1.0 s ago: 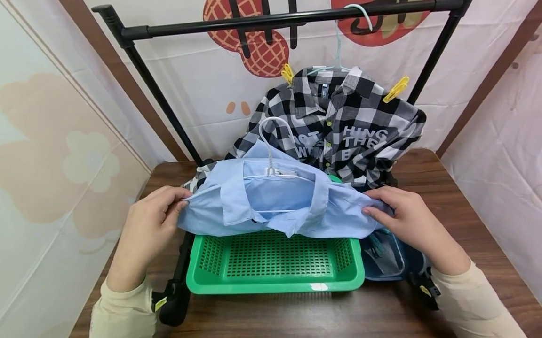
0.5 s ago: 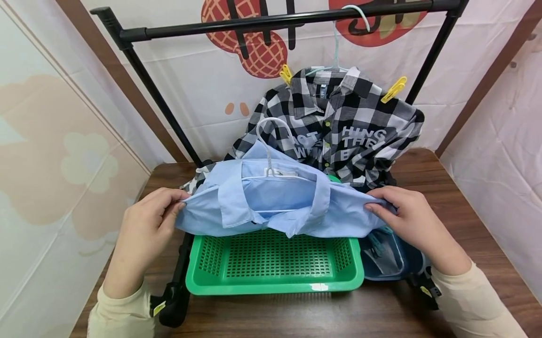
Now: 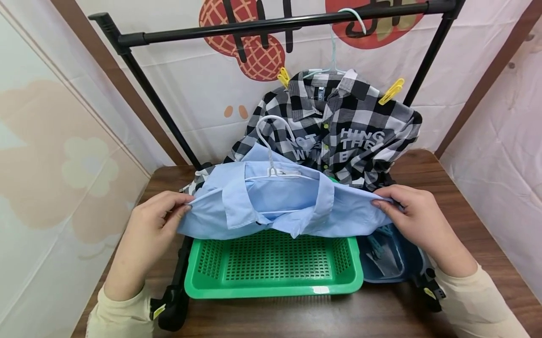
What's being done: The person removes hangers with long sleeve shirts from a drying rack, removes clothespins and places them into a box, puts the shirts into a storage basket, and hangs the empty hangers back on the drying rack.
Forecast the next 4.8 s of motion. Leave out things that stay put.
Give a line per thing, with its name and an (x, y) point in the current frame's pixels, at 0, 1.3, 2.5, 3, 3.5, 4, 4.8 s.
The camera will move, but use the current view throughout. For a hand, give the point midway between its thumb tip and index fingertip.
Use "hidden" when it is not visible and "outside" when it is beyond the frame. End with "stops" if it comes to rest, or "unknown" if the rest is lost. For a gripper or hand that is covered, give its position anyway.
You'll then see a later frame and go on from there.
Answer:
light blue shirt: (278, 201) (291, 197) (296, 195) (295, 196) (298, 196) (301, 198) (299, 201)
white wire hanger: (274, 175) (273, 173) (279, 173) (288, 180) (274, 176) (265, 177) (250, 178)
left hand: (181, 203) (212, 191) (255, 181) (259, 188) (244, 184) (240, 186) (220, 182)

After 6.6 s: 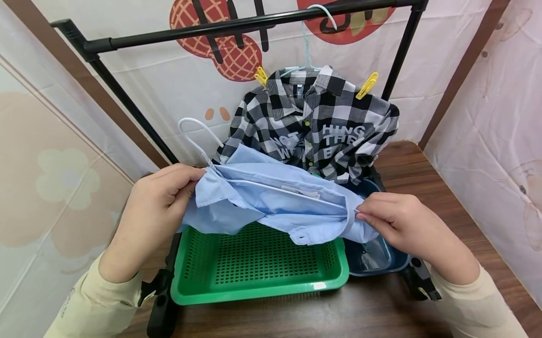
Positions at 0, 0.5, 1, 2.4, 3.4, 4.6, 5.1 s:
light blue shirt: (271, 199) (272, 199) (273, 199) (284, 201) (284, 201) (277, 205) (273, 206)
white wire hanger: (220, 176) (220, 174) (221, 172) (253, 176) (261, 180) (285, 178) (295, 174)
left hand: (190, 180) (191, 178) (191, 176) (217, 181) (228, 186) (214, 203) (204, 206)
right hand: (346, 220) (346, 218) (348, 220) (363, 195) (342, 202) (373, 180) (384, 176)

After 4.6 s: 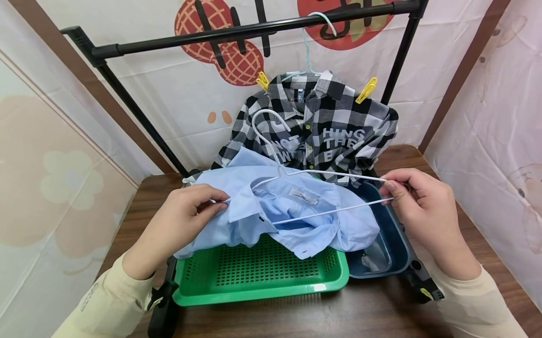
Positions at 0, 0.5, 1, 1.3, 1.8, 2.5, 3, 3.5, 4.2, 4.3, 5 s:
light blue shirt: (278, 207) (274, 208) (272, 208) (271, 208) (271, 209) (271, 216) stops
white wire hanger: (286, 180) (296, 176) (307, 170) (316, 165) (320, 161) (314, 160) (313, 160) (312, 162) (312, 162) (311, 162) (298, 167)
left hand: (216, 204) (207, 207) (196, 215) (190, 219) (182, 229) (163, 179) (145, 156) (125, 128) (123, 101) (125, 103) (126, 105)
right hand: (373, 183) (384, 178) (399, 174) (407, 172) (413, 169) (405, 167) (405, 168) (402, 168) (403, 167) (402, 167) (380, 170)

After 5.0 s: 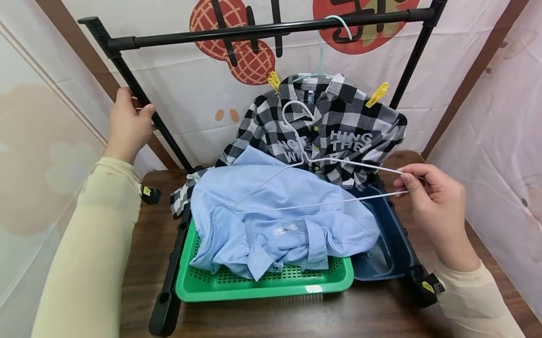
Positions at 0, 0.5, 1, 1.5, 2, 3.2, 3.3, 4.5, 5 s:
white wire hanger: (307, 167) (293, 144) (281, 115) (261, 110) (244, 104) (194, 76) (193, 76) (188, 93) (181, 95)
left hand: (137, 99) (138, 100) (140, 102) (142, 104) (142, 106) (146, 110) (146, 110) (148, 114) (150, 116)
right hand: (389, 174) (372, 149) (356, 120) (324, 109) (298, 98) (247, 67) (246, 67) (243, 105) (237, 118)

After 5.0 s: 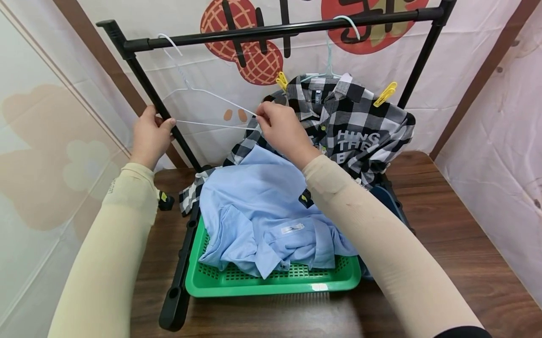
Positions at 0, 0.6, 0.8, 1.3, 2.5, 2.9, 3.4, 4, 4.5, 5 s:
left hand: (161, 115) (162, 117) (163, 118) (164, 119) (165, 122) (166, 125) (164, 143) (167, 171) (185, 201) (197, 201)
right hand: (245, 118) (243, 123) (241, 124) (252, 118) (314, 147) (332, 162) (340, 168) (344, 177) (342, 191) (334, 207)

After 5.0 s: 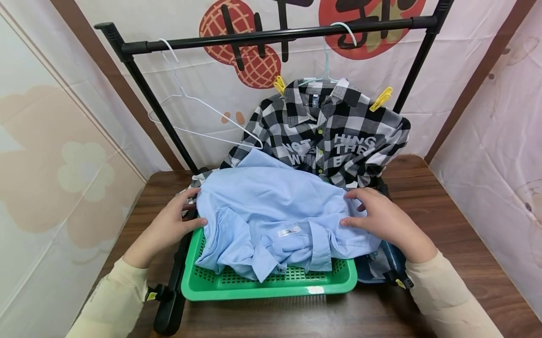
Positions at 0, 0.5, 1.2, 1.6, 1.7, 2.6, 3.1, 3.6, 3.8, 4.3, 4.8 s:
light blue shirt: (282, 216) (283, 215) (273, 206) (264, 208) (263, 206) (255, 208) (255, 210) (259, 220) (259, 219) (258, 223) (257, 217)
left hand: (194, 204) (196, 206) (193, 196) (214, 185) (221, 183) (245, 239) (250, 248) (232, 188) (221, 180) (221, 188) (217, 178)
right hand: (331, 210) (328, 205) (322, 185) (298, 170) (290, 169) (266, 229) (273, 248) (261, 181) (261, 166) (254, 180) (258, 171)

